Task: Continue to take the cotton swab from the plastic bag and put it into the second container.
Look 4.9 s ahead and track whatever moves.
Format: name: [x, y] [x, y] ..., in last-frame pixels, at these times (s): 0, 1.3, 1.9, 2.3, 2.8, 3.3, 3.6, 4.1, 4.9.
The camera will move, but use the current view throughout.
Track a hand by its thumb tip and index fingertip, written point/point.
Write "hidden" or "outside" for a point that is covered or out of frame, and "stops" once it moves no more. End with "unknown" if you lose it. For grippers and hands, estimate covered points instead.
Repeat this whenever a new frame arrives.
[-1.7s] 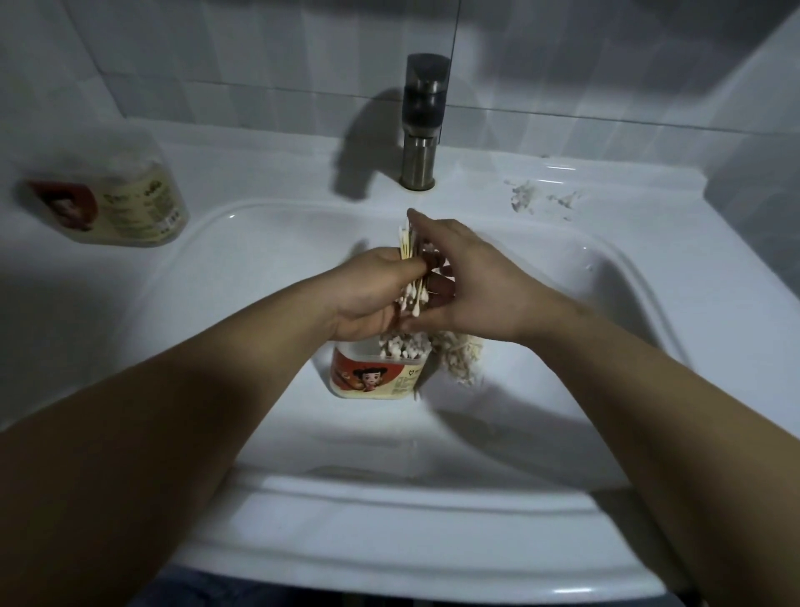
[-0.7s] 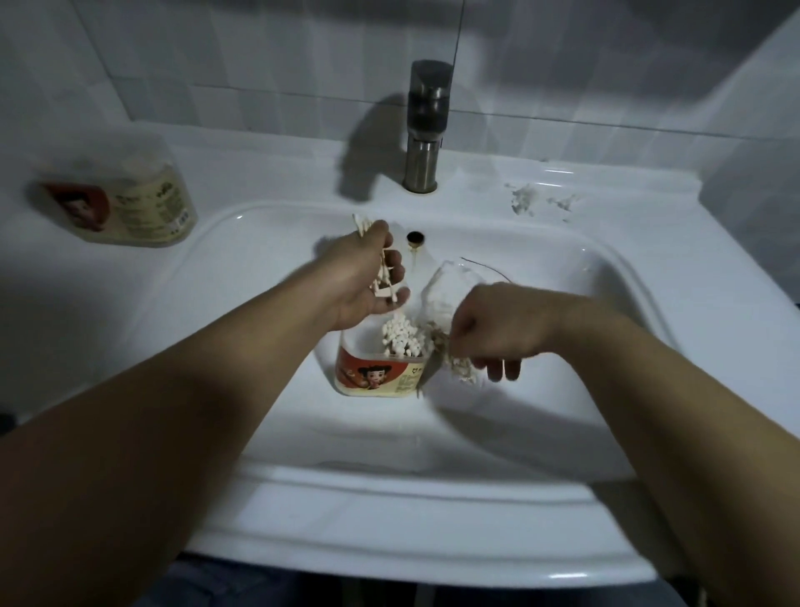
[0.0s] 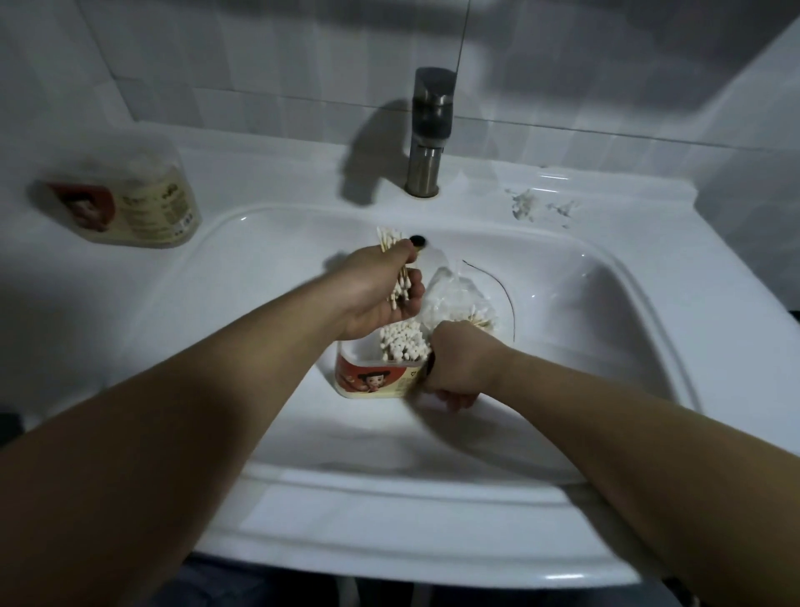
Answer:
bunch of cotton swabs: [396, 267] [400, 252] [410, 256] [413, 257] [418, 274] [415, 278] [413, 279] [421, 256] [420, 271]
clear plastic zip bag: [459, 309] [465, 325] [457, 338] [459, 339] [458, 334] [461, 330] [462, 327] [466, 338] [466, 338]
left hand: [410, 247]/[416, 260] [418, 248]/[425, 266] [425, 248]/[428, 272] [430, 252]/[432, 276] [458, 279]/[428, 300] [431, 305]/[408, 312] [433, 298]/[408, 311] [440, 242]/[445, 268] [444, 264]/[459, 275]
right hand: [440, 384]/[443, 398] [487, 304]/[472, 295] [477, 336]/[477, 340] [487, 339]/[481, 349] [471, 321]/[473, 337] [455, 310]/[453, 306] [459, 293]/[461, 294] [465, 283]/[465, 282] [447, 270]/[449, 284]

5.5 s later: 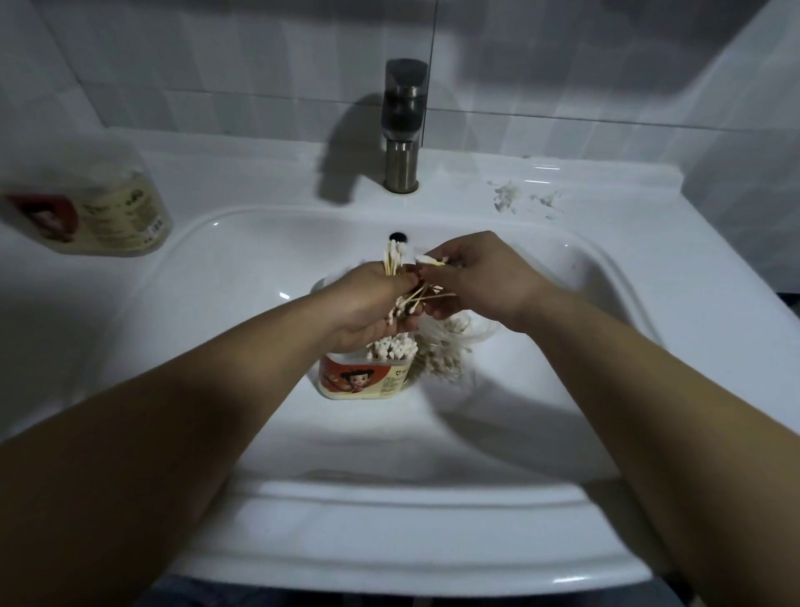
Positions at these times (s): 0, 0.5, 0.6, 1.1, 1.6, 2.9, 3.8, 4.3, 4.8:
left hand: [418, 277]/[432, 281] [423, 287]/[437, 288] [425, 288]/[440, 290] [435, 299]/[437, 311] [421, 245]/[435, 273] [423, 268]/[421, 287] [426, 255]/[421, 289] [428, 263]/[430, 297] [432, 274]/[437, 293]
right hand: [422, 270]/[419, 280] [424, 264]/[447, 290] [425, 264]/[455, 292] [427, 236]/[435, 269] [447, 224]/[414, 256] [428, 256]/[402, 248] [448, 337]/[455, 348] [456, 337]/[462, 350] [449, 309]/[458, 323]

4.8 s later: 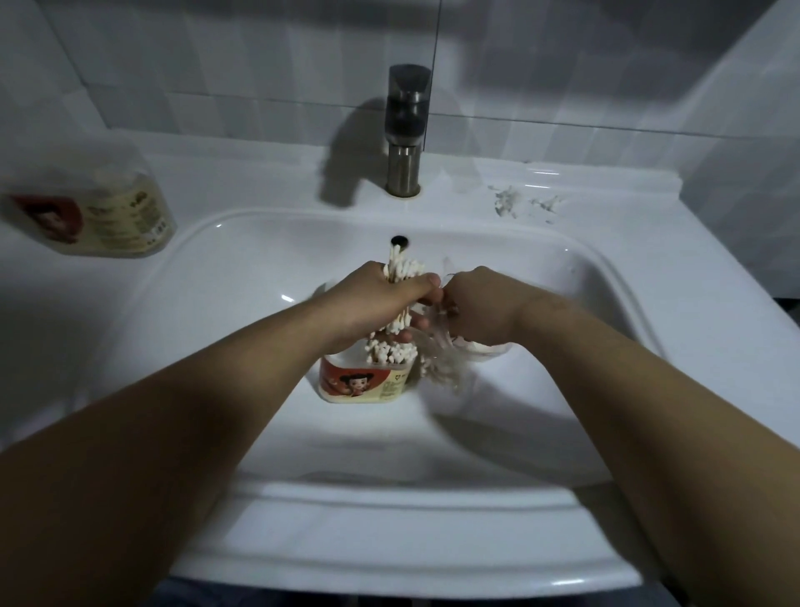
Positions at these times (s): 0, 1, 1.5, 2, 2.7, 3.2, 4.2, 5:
bunch of cotton swabs: [400, 284] [402, 291] [398, 277] [397, 272] [403, 290] [393, 250] [397, 262] [400, 260]
left hand: [434, 277]/[438, 296] [433, 287]/[429, 311] [423, 285]/[417, 303] [421, 287]/[403, 303] [418, 302]/[390, 314] [427, 242]/[434, 250] [426, 256]/[430, 267] [429, 248]/[426, 282]
right hand: [451, 312]/[459, 326] [447, 335]/[457, 347] [453, 315]/[435, 323] [449, 303]/[436, 302] [467, 302]/[456, 300] [465, 278]/[452, 277] [481, 238]/[465, 239] [449, 252]/[438, 241]

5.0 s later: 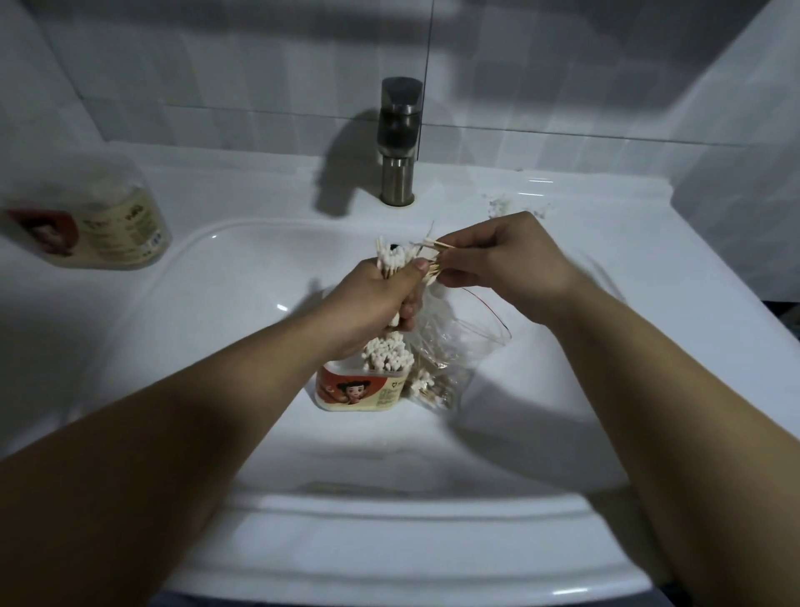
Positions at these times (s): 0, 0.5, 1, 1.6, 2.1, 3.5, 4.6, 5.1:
bunch of cotton swabs: [394, 269] [362, 255] [387, 272] [375, 262] [390, 275] [397, 286] [381, 286] [371, 277]
left hand: [422, 257]/[420, 291] [386, 235]/[396, 264] [417, 259]/[425, 295] [406, 244]/[414, 279] [422, 276]/[418, 296] [422, 286]/[424, 310] [410, 286]/[413, 288] [409, 260]/[399, 281]
right hand: [442, 261]/[432, 251] [461, 260]/[449, 250] [425, 293]/[411, 289] [432, 304]/[424, 302] [434, 277]/[428, 266] [439, 278]/[430, 240] [382, 338]/[378, 244] [445, 274]/[437, 276]

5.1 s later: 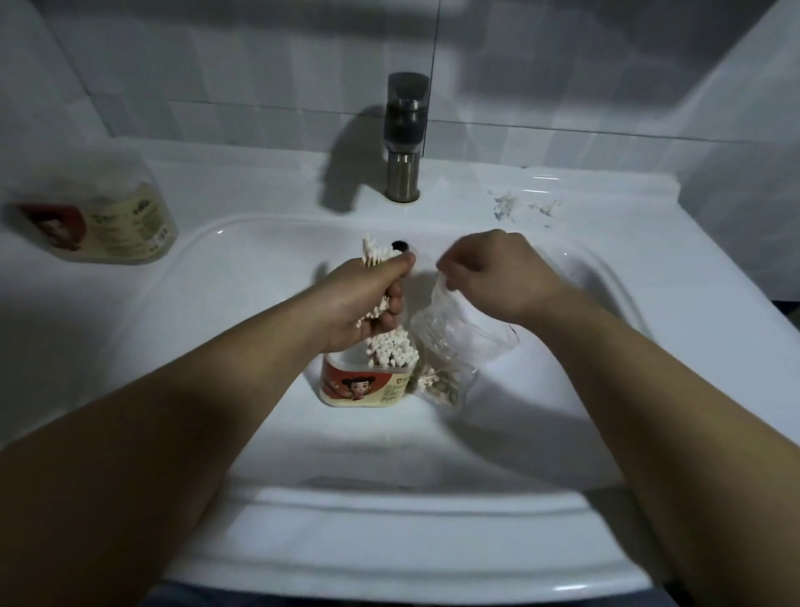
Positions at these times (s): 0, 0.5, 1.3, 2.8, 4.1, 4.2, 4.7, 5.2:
bunch of cotton swabs: [376, 273] [381, 277] [391, 275] [400, 269] [396, 275] [396, 276] [396, 278] [405, 282]
clear plastic zip bag: [455, 343] [443, 360] [442, 354] [452, 350] [438, 365] [440, 366] [441, 367] [439, 356]
left hand: [415, 257]/[404, 278] [419, 259]/[408, 280] [423, 275]/[414, 297] [429, 259]/[434, 279] [424, 269]/[414, 294] [425, 270]/[417, 292] [424, 273]/[417, 295] [434, 290]/[423, 301]
right hand: [450, 270]/[442, 272] [453, 356]/[459, 366] [461, 336]/[463, 351] [430, 269]/[424, 246] [452, 357]/[460, 364] [444, 356]/[455, 367] [444, 356]/[459, 367] [443, 340]/[449, 350]

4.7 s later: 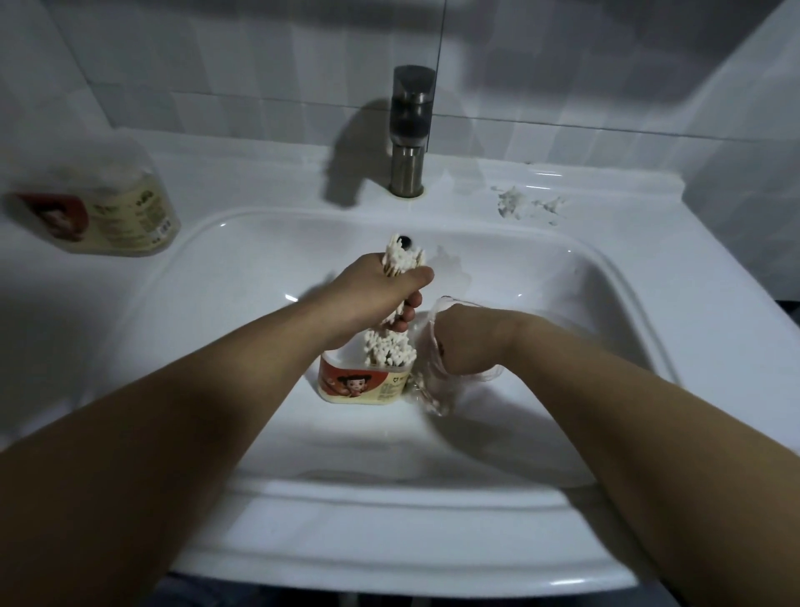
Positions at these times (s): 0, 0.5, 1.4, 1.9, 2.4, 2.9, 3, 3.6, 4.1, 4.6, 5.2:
bunch of cotton swabs: [400, 273] [409, 277] [412, 279] [415, 280] [416, 279] [412, 284] [410, 284] [411, 255] [416, 274] [412, 282] [400, 267]
clear plastic zip bag: [444, 363] [442, 352] [448, 352] [445, 356] [443, 360] [445, 357] [444, 355] [452, 349] stops
left hand: [428, 269]/[420, 290] [437, 286]/[427, 296] [448, 287]/[428, 298] [427, 300]/[420, 301] [429, 298]/[420, 299] [417, 303]/[407, 304] [417, 302]/[406, 305] [439, 249]/[442, 258] [449, 283]/[455, 278] [448, 293]/[445, 299] [430, 252]/[430, 271]
right hand: [447, 352]/[462, 363] [445, 335]/[452, 346] [452, 350]/[456, 355] [440, 332]/[456, 344] [453, 348]/[463, 360] [456, 311]/[430, 319] [455, 308]/[434, 311] [443, 287]/[448, 284] [444, 261]/[443, 264] [440, 256]/[441, 293] [462, 322]/[458, 337]

